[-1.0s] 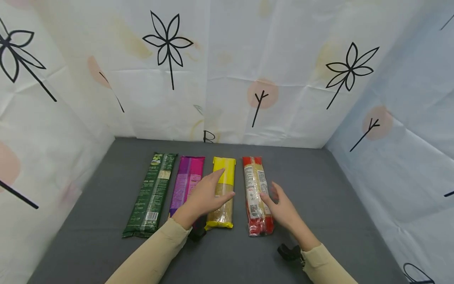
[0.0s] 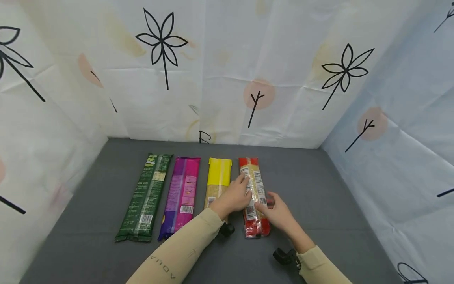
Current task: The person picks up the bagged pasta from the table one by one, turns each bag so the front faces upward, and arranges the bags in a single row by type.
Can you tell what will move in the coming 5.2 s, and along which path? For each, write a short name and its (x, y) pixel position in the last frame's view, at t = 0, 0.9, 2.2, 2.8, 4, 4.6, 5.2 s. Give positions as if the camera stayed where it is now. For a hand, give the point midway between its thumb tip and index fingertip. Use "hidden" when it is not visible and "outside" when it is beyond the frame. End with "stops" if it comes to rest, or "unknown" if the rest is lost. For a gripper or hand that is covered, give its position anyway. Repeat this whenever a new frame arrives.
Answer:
red spaghetti bag: (253, 195) (252, 195) (247, 181) (242, 188) (251, 193) (263, 183) (267, 179)
left hand: (249, 184) (247, 185) (241, 171) (237, 171) (243, 184) (258, 203) (262, 204)
right hand: (262, 199) (253, 200) (245, 196) (249, 194) (256, 182) (267, 172) (272, 170)

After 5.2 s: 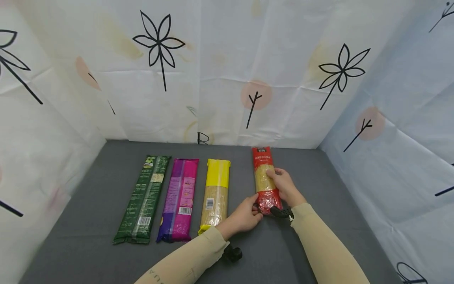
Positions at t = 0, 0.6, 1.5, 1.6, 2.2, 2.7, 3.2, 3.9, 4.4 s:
left hand: (260, 205) (259, 206) (211, 181) (209, 182) (208, 187) (209, 188) (211, 189) (209, 187) (211, 179)
right hand: (270, 170) (270, 173) (237, 177) (233, 180) (225, 189) (225, 190) (222, 193) (219, 192) (224, 188)

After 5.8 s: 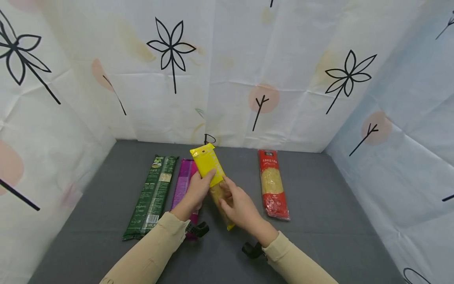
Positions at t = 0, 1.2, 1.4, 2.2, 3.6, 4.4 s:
yellow spaghetti bag: (216, 186) (234, 182) (238, 181) stops
left hand: (213, 169) (225, 185) (231, 193) (236, 199) (200, 179) (183, 168)
right hand: (220, 189) (239, 188) (243, 187) (245, 187) (220, 185) (192, 204)

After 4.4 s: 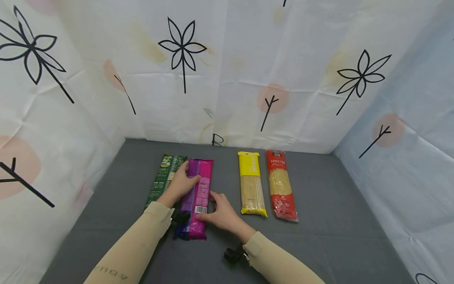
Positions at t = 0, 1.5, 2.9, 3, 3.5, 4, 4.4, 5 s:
purple and pink spaghetti bag: (196, 197) (199, 190) (211, 175) (211, 175) (207, 174) (206, 177) (205, 178) (206, 187)
left hand: (191, 168) (191, 160) (201, 159) (202, 159) (201, 159) (195, 161) stops
right hand: (201, 203) (204, 196) (213, 185) (213, 185) (209, 188) (204, 195) (204, 198) (211, 202)

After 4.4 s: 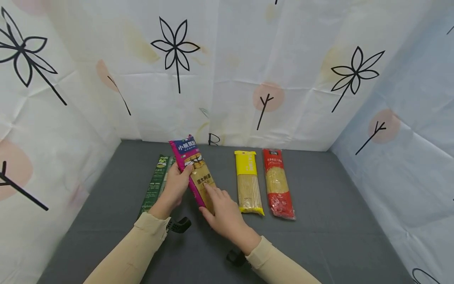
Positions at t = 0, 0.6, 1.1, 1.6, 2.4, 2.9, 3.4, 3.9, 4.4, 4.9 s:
purple and pink spaghetti bag: (200, 178) (202, 187) (205, 190) (211, 186) stops
left hand: (188, 162) (190, 161) (198, 165) (200, 183) (206, 192) (206, 193) (206, 194) (191, 192) (160, 174) (160, 173)
right hand: (200, 198) (207, 202) (210, 203) (217, 193) (221, 191) (221, 191) (221, 192) (211, 187) (181, 196) (172, 203)

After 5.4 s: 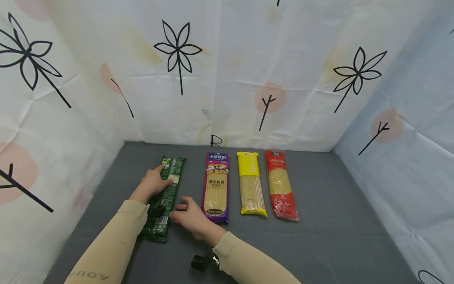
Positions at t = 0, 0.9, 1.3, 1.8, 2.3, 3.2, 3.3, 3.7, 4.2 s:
green spaghetti bag: (161, 197) (164, 203) (167, 208) (170, 204) (173, 186) (169, 184) (169, 184) (172, 187) (179, 185)
left hand: (165, 173) (166, 179) (169, 181) (169, 175) (168, 157) (163, 157) (164, 156) (168, 158) (171, 175)
right hand: (173, 207) (168, 209) (167, 211) (168, 207) (172, 193) (171, 195) (175, 195) (174, 203) (180, 196)

